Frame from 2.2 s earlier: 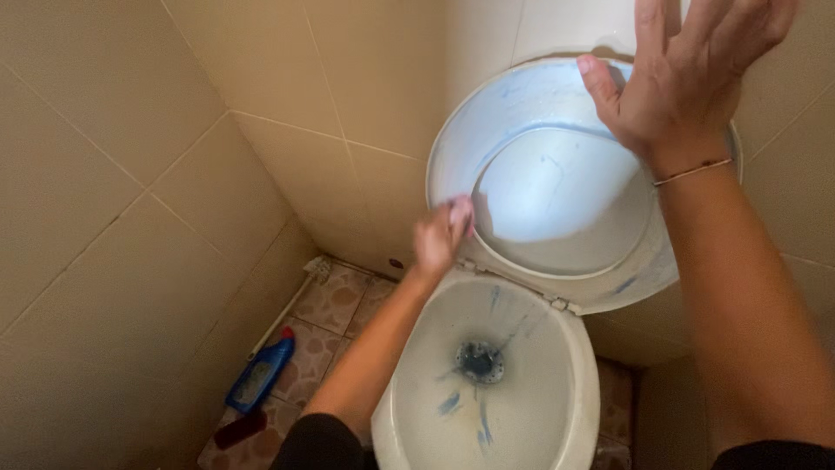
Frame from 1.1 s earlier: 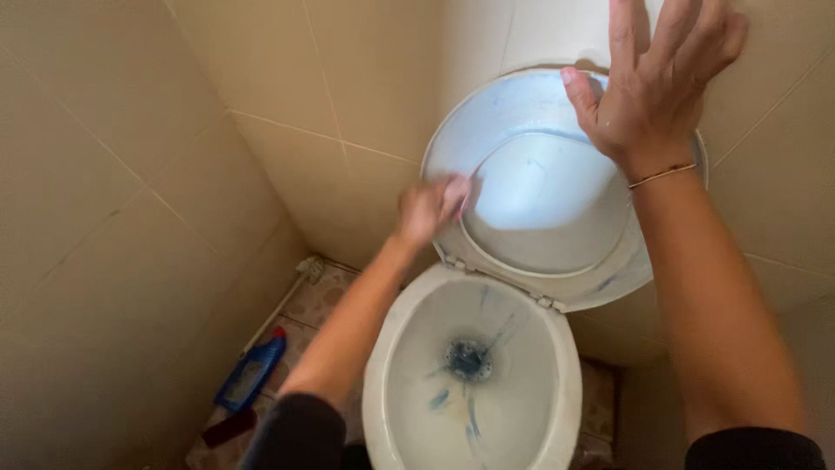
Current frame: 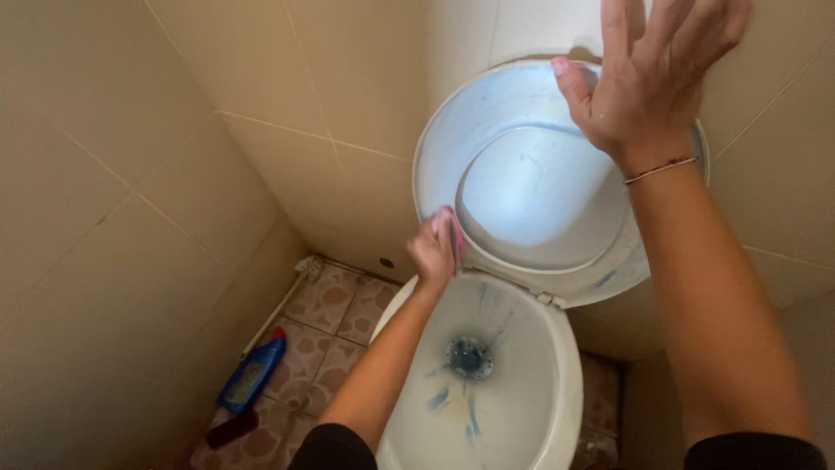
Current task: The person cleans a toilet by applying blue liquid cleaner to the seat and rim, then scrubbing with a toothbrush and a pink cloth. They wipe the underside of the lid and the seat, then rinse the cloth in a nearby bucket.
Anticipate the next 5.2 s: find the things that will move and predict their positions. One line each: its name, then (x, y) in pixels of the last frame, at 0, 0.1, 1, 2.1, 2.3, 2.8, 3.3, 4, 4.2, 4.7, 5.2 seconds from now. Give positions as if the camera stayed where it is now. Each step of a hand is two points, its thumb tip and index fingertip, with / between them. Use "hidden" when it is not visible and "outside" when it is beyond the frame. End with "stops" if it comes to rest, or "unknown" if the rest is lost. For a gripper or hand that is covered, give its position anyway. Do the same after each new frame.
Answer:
pink cloth: (450, 232) (451, 224) (452, 168) (420, 188) (435, 167) (423, 190) (424, 228) (490, 278) (515, 273) (623, 292) (630, 281)
left hand: (443, 204)/(446, 204) (449, 195)/(451, 199) (451, 173)/(459, 158) (428, 180)/(422, 169) (440, 163)/(436, 155) (435, 182)/(436, 172) (425, 211)/(429, 222) (469, 270)/(473, 281) (466, 247)/(463, 259) (616, 147)/(627, 36) (604, 166)/(601, 69)
right hand: (570, 78)/outside (567, 79)/outside (567, 87)/outside (565, 82)/outside (562, 76)/outside (554, 73)/outside (556, 72)/outside (478, 310)/(480, 285) (526, 280)/(533, 259) (606, 290)/(645, 276) (606, 275)/(633, 257)

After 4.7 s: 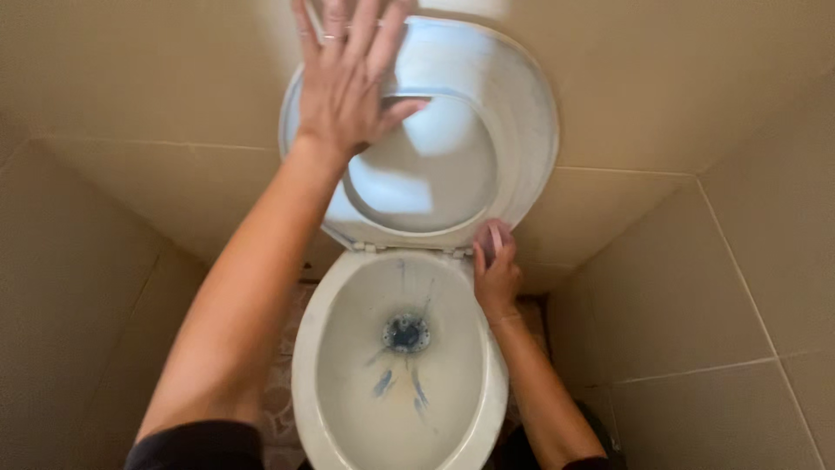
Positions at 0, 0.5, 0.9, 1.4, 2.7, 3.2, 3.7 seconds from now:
pink cloth: (491, 236) (492, 224) (504, 221) (523, 211) (548, 207) (439, 251) (452, 242)
left hand: (427, 104)/outside (424, 125)/(389, 33) (422, 113)/(384, 34) (427, 107)/(390, 24) (422, 98)/(389, 8) unknown
right hand: (476, 239)/(504, 216) (472, 225)/(489, 203) (498, 204)/(504, 189) (525, 188)/(533, 173) (491, 227)/(499, 228) (430, 252)/(431, 247) (441, 251)/(433, 235)

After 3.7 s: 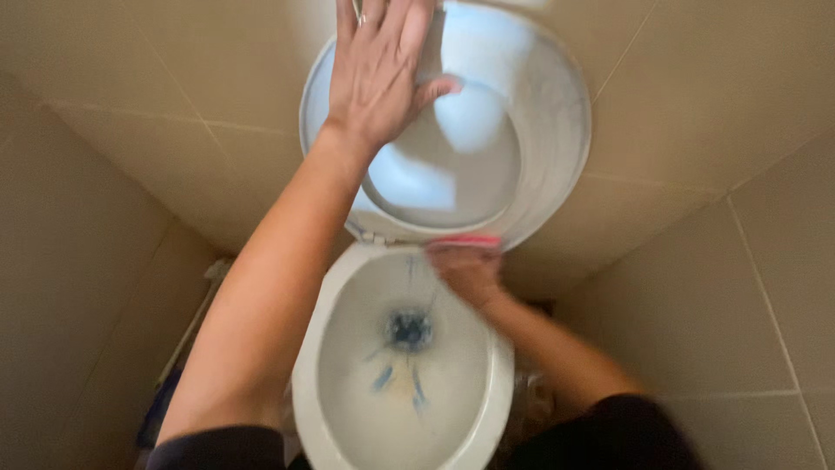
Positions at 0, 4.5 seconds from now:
pink cloth: (467, 243) (419, 249)
left hand: (454, 90)/outside (455, 98)/(422, 10)
right hand: (455, 251)/(448, 235) (406, 256)/(405, 246)

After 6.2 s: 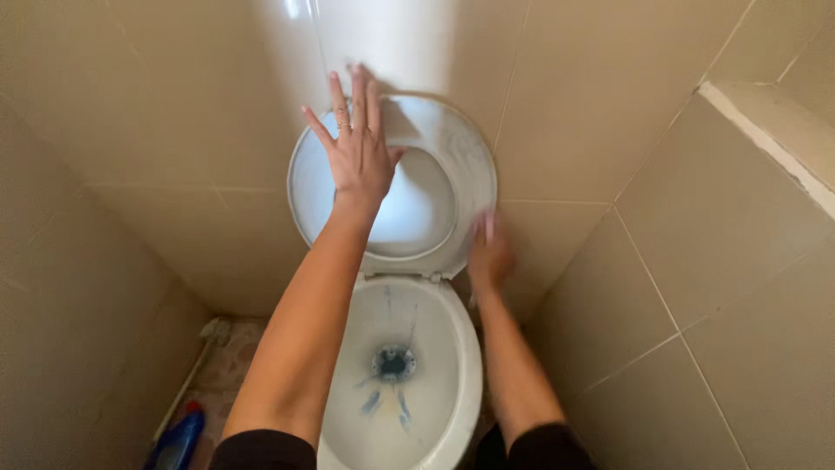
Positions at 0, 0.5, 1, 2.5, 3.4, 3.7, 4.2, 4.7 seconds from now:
pink cloth: (485, 225) (489, 214) (387, 115) hidden hidden hidden hidden hidden
white and green toothbrush: hidden hidden hidden outside (379, 236) (438, 170) (402, 130) (397, 120)
left hand: (405, 154)/(372, 85) (346, 264)/(303, 248) (368, 267)/(329, 248) (530, 261)/(519, 243) (374, 232)/(387, 226) (383, 230)/(377, 219) (346, 182)/(340, 184) (347, 187)/(346, 186)
right hand: (479, 207)/(490, 197) (477, 207)/(480, 197) (371, 128)/(380, 133) (726, 264)/(724, 263) (393, 246)/(385, 232) (439, 184)/(443, 190) (428, 144)/(429, 141) (416, 133)/(415, 130)

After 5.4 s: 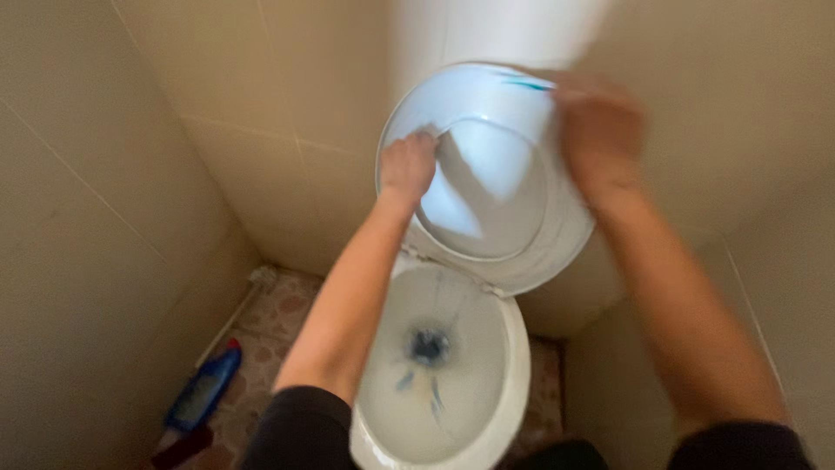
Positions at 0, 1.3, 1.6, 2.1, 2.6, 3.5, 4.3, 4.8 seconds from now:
white and green toothbrush: (527, 84) (613, 194) (602, 206) (576, 245) (579, 230) (567, 239) (547, 289) (575, 274)
left hand: (433, 147)/(424, 154) (484, 136)/(497, 58) (490, 141)/(499, 59) (489, 136)/(502, 61) (490, 143)/(499, 67) (483, 138)/(490, 67) (488, 137)/(492, 67) unknown
right hand: (561, 95)/(567, 103) (631, 210)/(641, 218) (603, 227)/(605, 237) (572, 254)/(565, 264) (573, 247)/(564, 249) (559, 259)/(545, 270) (550, 293)/(548, 296) (596, 287)/(606, 296)

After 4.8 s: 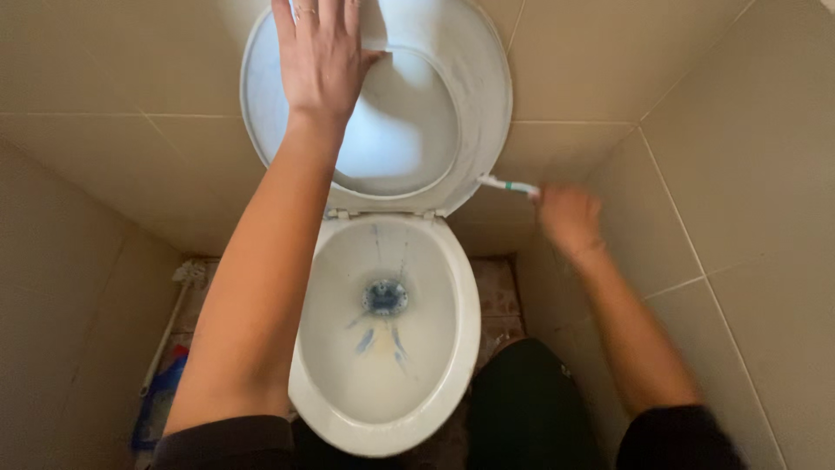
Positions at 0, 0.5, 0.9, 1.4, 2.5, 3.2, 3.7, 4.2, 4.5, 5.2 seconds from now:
white and green toothbrush: (514, 187) (481, 193) (474, 195) (508, 178) (488, 147) (471, 107) (467, 85) (464, 53) (462, 16) (379, 68)
right hand: (535, 195)/(546, 202) (503, 187)/(508, 186) (491, 194)/(502, 189) (529, 185)/(540, 187) (500, 147)/(505, 175) (492, 120)/(503, 143) (489, 97)/(498, 117) (484, 67)/(508, 80) (466, 51)/(495, 63) (406, 83)/(435, 100)

